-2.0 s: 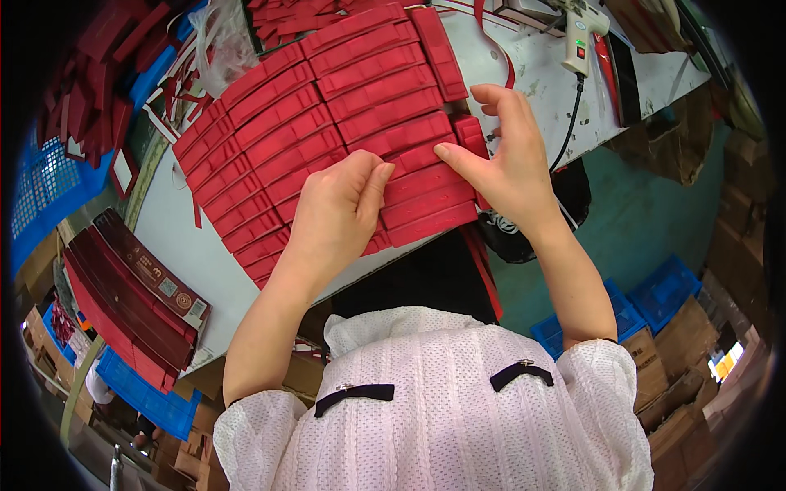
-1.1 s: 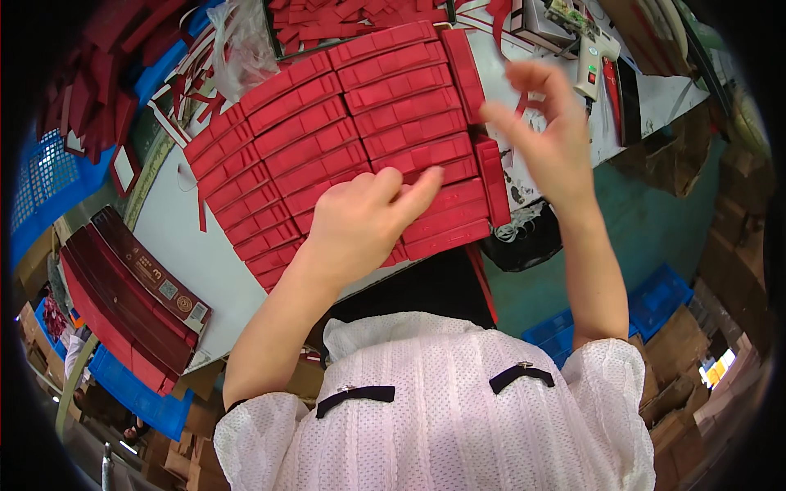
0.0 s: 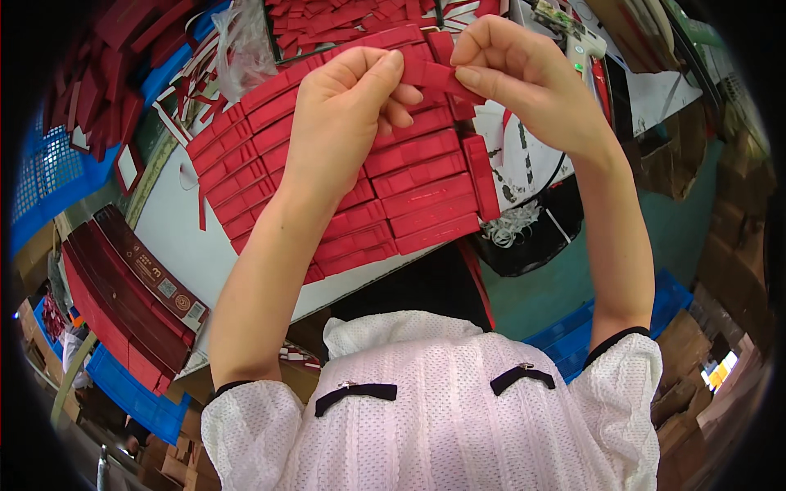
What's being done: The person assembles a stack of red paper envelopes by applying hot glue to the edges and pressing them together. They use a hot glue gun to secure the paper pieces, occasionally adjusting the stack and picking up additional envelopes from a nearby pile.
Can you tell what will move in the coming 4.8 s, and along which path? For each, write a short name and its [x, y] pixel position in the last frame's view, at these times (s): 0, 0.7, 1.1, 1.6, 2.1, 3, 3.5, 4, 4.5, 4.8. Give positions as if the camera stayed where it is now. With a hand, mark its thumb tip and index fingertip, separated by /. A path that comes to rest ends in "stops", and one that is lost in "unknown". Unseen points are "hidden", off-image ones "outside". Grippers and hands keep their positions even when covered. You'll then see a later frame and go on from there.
red ribbon bow: [436, 77] [545, 193] hidden hidden hidden hidden hidden hidden hidden hidden
red ribbon bow: hidden hidden hidden outside [442, 131] [434, 188] [428, 192] [437, 190] [432, 200] [432, 200]
left hand: [397, 56]/[409, 68] [341, 167]/[343, 173] [507, 417]/[503, 406] [425, 120]/[438, 97] [422, 109]/[420, 116] [402, 194]/[390, 203] [396, 204]/[386, 213] [396, 217]/[427, 182] [394, 244]/[424, 207] [326, 121]/[327, 86]
right hand: [461, 72]/[460, 68] [563, 176]/[564, 174] [416, 4]/[437, 4] [442, 10]/[448, 20] [466, 142]/[468, 142] [485, 171]/[495, 156] [463, 178]/[490, 157] [469, 165]/[495, 153] [357, 15]/[361, 9] [365, 19]/[375, 10]

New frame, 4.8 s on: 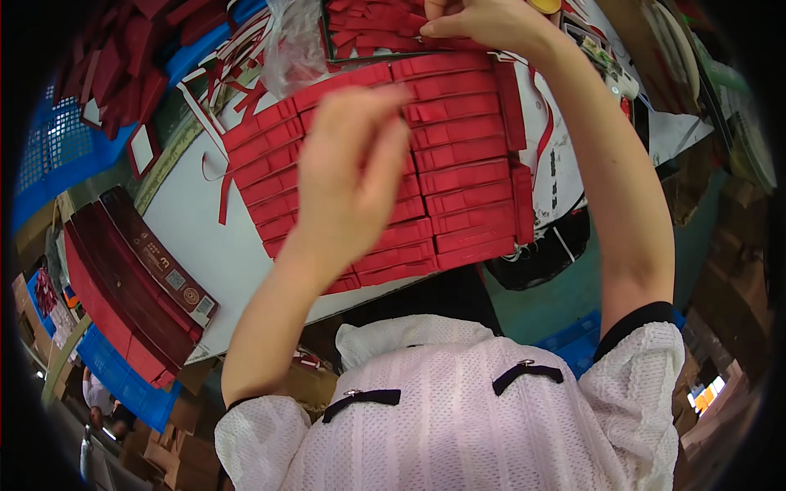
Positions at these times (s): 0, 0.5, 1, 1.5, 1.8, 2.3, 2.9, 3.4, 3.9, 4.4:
red ribbon bow: [415, 27] [482, 198] [474, 224] [471, 225] [468, 227] [472, 227] [459, 212] stops
red ribbon bow: hidden hidden hidden hidden hidden hidden hidden [495, 239] [475, 242] [473, 249]
left hand: [393, 133]/[400, 98] [459, 216]/[447, 217] [456, 233]/[440, 239] [455, 236]/[443, 240] [442, 237]/[431, 243] [443, 251]/[487, 226] [454, 228]/[469, 201] [467, 244]/[458, 240] [451, 248]/[435, 252] [451, 265]/[439, 266]
right hand: [427, 29]/[438, 23] [519, 198]/[524, 187] [567, 191]/[565, 191] [503, 220]/[526, 207] [504, 221]/[526, 209] [531, 131]/[554, 141] [477, 21]/[487, 14] [524, 239]/[527, 223] [552, 239]/[555, 233] [495, 238]/[531, 225]

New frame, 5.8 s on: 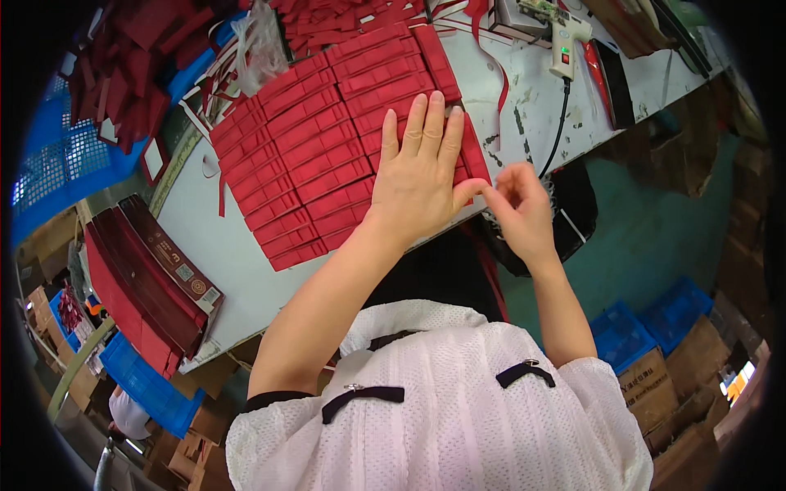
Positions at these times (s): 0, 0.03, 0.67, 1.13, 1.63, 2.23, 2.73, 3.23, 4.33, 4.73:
board of red boxes with ribbon bows: [341, 145] [341, 145] [341, 145] [341, 145] [379, 134] [324, 201] [160, 304] [162, 364] [164, 348] [164, 348]
layered stack of plain red boxes: [147, 285] [147, 285] [147, 285] [147, 285] [147, 285] [147, 285] [147, 285] [147, 285] [160, 271] [164, 265]
left hand: [485, 187]/[460, 111] [484, 187]/[459, 112] [473, 183]/[450, 116] [330, 176]/[279, 131] [291, 214]/[284, 197] [292, 317]/[266, 293] [170, 401]/[157, 380] [200, 423]/[194, 413] [168, 340]/[170, 326] [161, 326]/[166, 311]
right hand: [479, 190]/[503, 182] [486, 187]/[506, 181] [443, 107]/[465, 60] [410, 126]/[417, 60] [493, 100]/[479, 96] [448, 113]/[414, 109] [144, 252]/[154, 224] [108, 374]/[117, 373] [143, 133]/[146, 117] [195, 168]/[183, 147]

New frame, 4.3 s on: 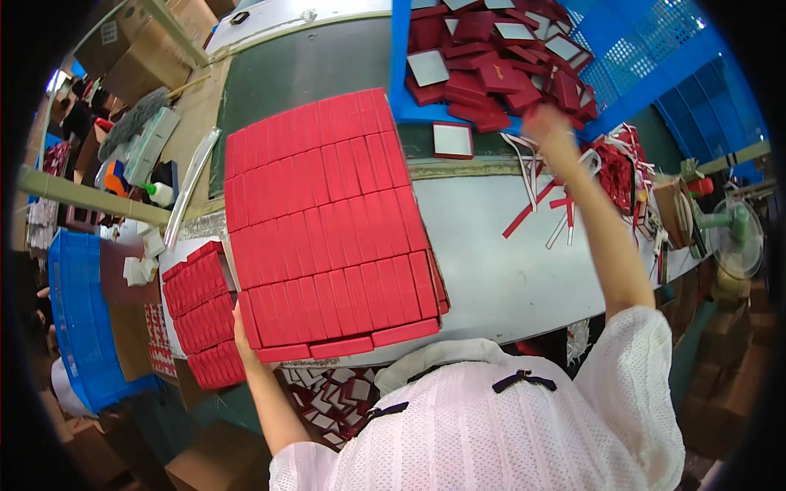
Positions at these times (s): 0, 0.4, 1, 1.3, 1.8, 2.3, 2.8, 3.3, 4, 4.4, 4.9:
layered stack of plain red boxes: [329, 227] [332, 228] [324, 239] [345, 234] [466, 240] [538, 223] [570, 218] [567, 213] [563, 247] [567, 241] [574, 243]
dark tray of red ribbon bows: [618, 172] [618, 172] [618, 172] [618, 172] [618, 172] [618, 172] [597, 173] [624, 187] [600, 220] stops
white hot glue gun: [663, 243] [663, 243] [663, 243] [663, 243] [663, 243] [663, 243] [663, 243] [663, 243] [663, 243] [663, 243] [651, 230]
small red box with white face: [452, 140] [452, 140] [472, 55] hidden hidden hidden hidden hidden hidden hidden hidden
left hand: [248, 309]/[253, 295] [250, 286]/[262, 275] [242, 275]/[254, 265] [260, 265]/[274, 254] [385, 274]/[397, 263] [484, 256]/[484, 248] [578, 340]/[592, 302] [567, 305]/[579, 264] [554, 302]/[537, 259] [559, 298]/[536, 264] [596, 278]/[603, 230]
right hand: [521, 133]/[523, 126] [465, 182]/[469, 160] [482, 87]/[492, 67] [441, 209]/[427, 215] [560, 232]/[532, 234] [611, 214]/[590, 213] [614, 204]/[611, 213] [644, 215]/[640, 224] [632, 236]/[626, 245] [629, 237]/[626, 232] [643, 236]/[641, 243]

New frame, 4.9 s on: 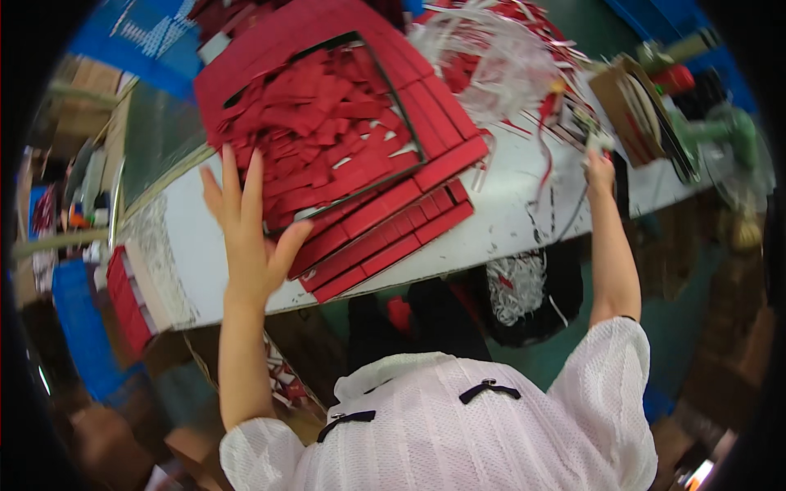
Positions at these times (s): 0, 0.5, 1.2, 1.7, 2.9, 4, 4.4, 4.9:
dark tray of red ribbon bows: [319, 129] [319, 129] [319, 129] [328, 134] [326, 150] stops
white hot glue gun: [596, 137] [604, 137] [626, 244] [516, 295] [405, 313] [469, 269] [534, 241] [526, 226]
left hand: [310, 219]/[249, 153] [352, 200]/[324, 113] [329, 220]/[305, 165] [306, 210]/[297, 196] [304, 269]/[272, 233] [404, 292]/[393, 257] [438, 278]/[437, 238] [448, 263]/[445, 224]
right hand: [587, 147]/[585, 157] [590, 142]/[595, 145] [595, 247]/[606, 239] [503, 333]/[492, 291] [397, 337]/[392, 322] [449, 302]/[455, 289] [511, 276]/[508, 247] [501, 259]/[508, 253]

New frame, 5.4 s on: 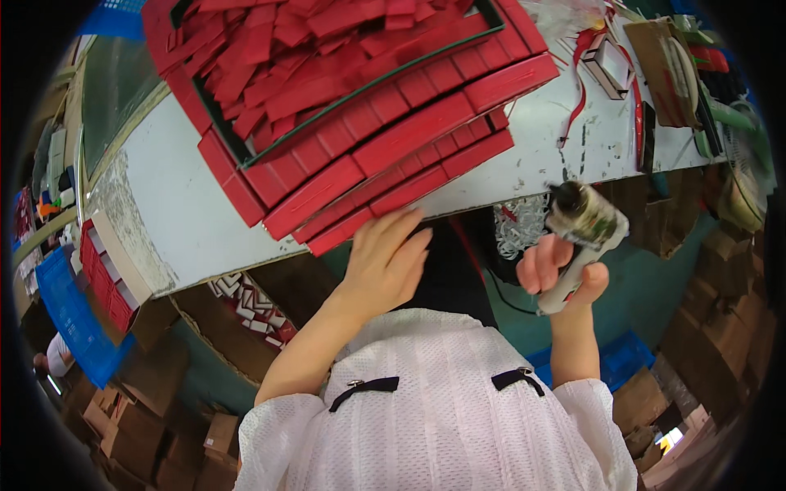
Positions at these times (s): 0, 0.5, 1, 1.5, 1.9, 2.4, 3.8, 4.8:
white hot glue gun: [585, 231] [419, 284] [426, 277] [416, 283] [480, 249] [465, 253] [631, 88] [638, 132]
left hand: [416, 252]/[425, 231] [350, 271]/[338, 253] [349, 270]/[341, 256] [348, 273]/[338, 262] [408, 269]/[412, 245] [416, 258]/[416, 228] [461, 288]/[470, 265] [245, 153]/[279, 127]
right hand: [593, 273]/[559, 263] [400, 310]/[403, 297] [410, 295]/[417, 286] [396, 315]/[394, 294] [456, 276]/[457, 267] [453, 275]/[457, 268] [635, 93]/[618, 90] [338, 0]/outside

